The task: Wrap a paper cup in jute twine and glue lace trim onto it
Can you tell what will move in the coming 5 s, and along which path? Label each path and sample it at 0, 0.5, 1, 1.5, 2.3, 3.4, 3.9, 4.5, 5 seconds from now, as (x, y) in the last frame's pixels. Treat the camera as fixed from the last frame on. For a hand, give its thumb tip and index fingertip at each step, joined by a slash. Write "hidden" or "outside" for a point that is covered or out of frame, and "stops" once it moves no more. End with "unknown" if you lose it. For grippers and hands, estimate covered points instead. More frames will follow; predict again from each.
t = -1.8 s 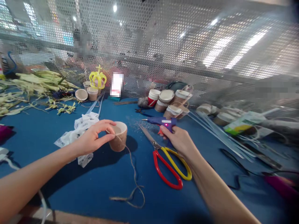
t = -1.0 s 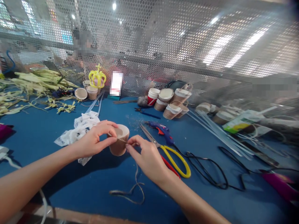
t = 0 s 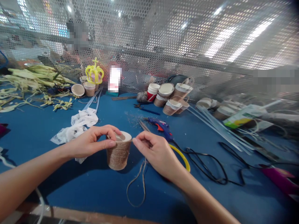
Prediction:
twine-wrapped paper cup: (119, 151) (119, 158) (121, 161) (123, 156) (119, 160) (120, 156) (122, 155) (122, 154) (120, 139)
length of jute twine: (138, 178) (139, 176) (140, 177) (139, 176) (138, 180) (140, 181) (142, 181) (140, 179) (136, 167)
left hand: (116, 141)/(114, 146) (116, 142)/(112, 146) (116, 143)/(116, 145) (117, 142)/(122, 137) (119, 150)/(119, 152) (120, 146)/(117, 148) (120, 146)/(117, 148) (120, 142)/(116, 148) (114, 136)/(113, 140)
right hand: (134, 139)/(136, 147) (134, 140)/(130, 138) (135, 141)/(132, 147) (134, 141)/(132, 148) (130, 147)/(128, 156) (132, 150)/(127, 142) (133, 150)/(125, 140) (130, 151)/(125, 140) (159, 128)/(155, 130)

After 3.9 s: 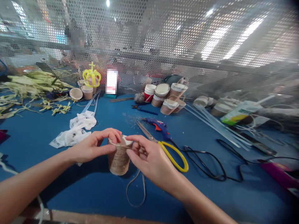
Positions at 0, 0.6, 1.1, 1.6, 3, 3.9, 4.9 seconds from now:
twine-wrapped paper cup: (120, 156) (119, 154) (117, 140) (115, 135) (111, 131) (112, 126) (105, 137)
red and yellow scissors: (160, 145) (160, 145) (160, 145) (160, 145) (153, 150) (141, 144) (139, 142)
length of jute twine: (139, 180) (137, 179) (123, 139) stops
left hand: (116, 146)/(114, 149) (117, 143)/(114, 149) (112, 138)/(111, 141) (110, 134)/(110, 139) (108, 121)/(106, 126) (105, 114)/(102, 121) (105, 114)/(114, 125)
right hand: (130, 150)/(122, 141) (127, 151)/(122, 141) (154, 127)/(151, 130) (160, 128)/(162, 129) (162, 164)/(147, 160) (132, 160)/(136, 137) (133, 157)/(135, 137)

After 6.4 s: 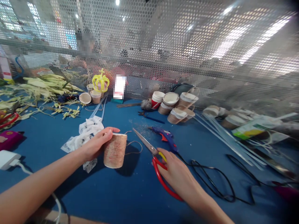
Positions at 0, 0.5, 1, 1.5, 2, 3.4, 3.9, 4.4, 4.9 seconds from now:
twine-wrapped paper cup: (115, 151) (120, 157) (117, 140) (110, 127) (126, 139) (132, 145) stops
red and yellow scissors: (157, 157) (170, 171) stops
length of jute twine: (135, 146) (135, 146) (135, 146) (131, 122) (129, 124) (129, 124) (129, 124) (129, 121) (125, 116)
left hand: (114, 130)/(119, 132) (122, 150)/(125, 136) (125, 147)/(120, 133) (119, 128)/(112, 118) (132, 150)/(125, 131) (107, 121)/(108, 120) (105, 106)/(104, 101) (123, 122)/(123, 118) (116, 125)/(121, 120)
right hand: (157, 161)/(155, 149) (130, 153)/(128, 151) (138, 146)/(134, 144) (132, 118)/(131, 119) (126, 137)/(130, 121) (146, 133)/(145, 130) (149, 131)/(149, 129) (163, 124)/(160, 123) (166, 139)/(170, 139)

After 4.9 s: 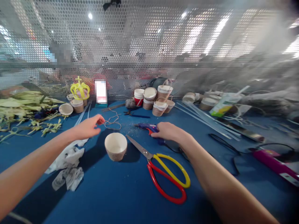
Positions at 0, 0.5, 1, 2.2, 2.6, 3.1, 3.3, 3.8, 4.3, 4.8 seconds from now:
twine-wrapped paper cup: (116, 147) (117, 144) (112, 142) (110, 142) (110, 142) (110, 142) (110, 142) (110, 142) (113, 141) (111, 144)
white lace strip: (69, 178) (69, 178) (69, 178) (87, 176) (115, 170) (116, 180) (117, 178) (110, 191) stops
left hand: (100, 129)/(104, 124) (118, 158)/(117, 137) (103, 150)/(105, 132) (84, 182)/(92, 171) (106, 176)/(106, 174) (112, 178)/(107, 177) (104, 177)/(99, 177) (90, 175)/(91, 161) (118, 153)/(113, 132) (116, 151)/(113, 137)
right hand: (151, 133)/(155, 132) (153, 136)/(154, 133) (150, 132)/(156, 132) (91, 175)/(85, 171) (118, 164)/(120, 158) (110, 184)/(112, 174) (117, 185)/(124, 189) (123, 180)/(122, 177) (154, 128)/(158, 130) (153, 136)/(158, 139)

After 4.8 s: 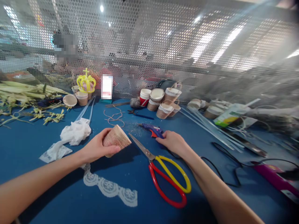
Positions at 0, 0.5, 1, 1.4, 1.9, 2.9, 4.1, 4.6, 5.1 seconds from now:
blue hot glue gun: (155, 131) (157, 128) (156, 139) (155, 139) (156, 137) (158, 137) (159, 139) stops
right hand: (157, 138)/(161, 141) (154, 137)/(154, 140) (147, 148)/(159, 159) (146, 148)/(163, 161) (147, 146)/(165, 161) (148, 146)/(165, 162) (149, 148)/(157, 157) (149, 147)/(149, 151) (149, 148)/(157, 157)

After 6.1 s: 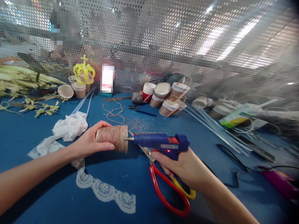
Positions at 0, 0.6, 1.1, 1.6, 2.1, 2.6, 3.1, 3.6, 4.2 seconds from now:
twine-wrapped paper cup: (113, 138) (115, 143) (114, 141) (114, 140) (116, 144) (117, 135) (116, 139) (115, 142) (115, 142)
blue hot glue gun: (166, 144) (166, 137) (168, 142) (168, 141) (168, 135) (163, 126) (154, 128) (157, 137) (157, 137)
white lace strip: (104, 190) (104, 190) (104, 190) (104, 190) (104, 190) (104, 190) (104, 190) (117, 199) (115, 178)
left hand: (115, 146)/(111, 131) (115, 153)/(114, 133) (116, 145)/(113, 133) (116, 150)/(112, 132) (117, 155)/(113, 132) (115, 144)/(114, 127) (116, 155)/(110, 132) (106, 193)/(104, 193) (107, 178)/(106, 173)
right hand: (150, 152)/(168, 169) (152, 144)/(169, 165) (151, 150)/(168, 168) (151, 149)/(170, 172) (152, 142)/(168, 165) (157, 131)/(161, 135) (154, 129)/(158, 136) (130, 202)/(130, 195) (126, 178)/(124, 175)

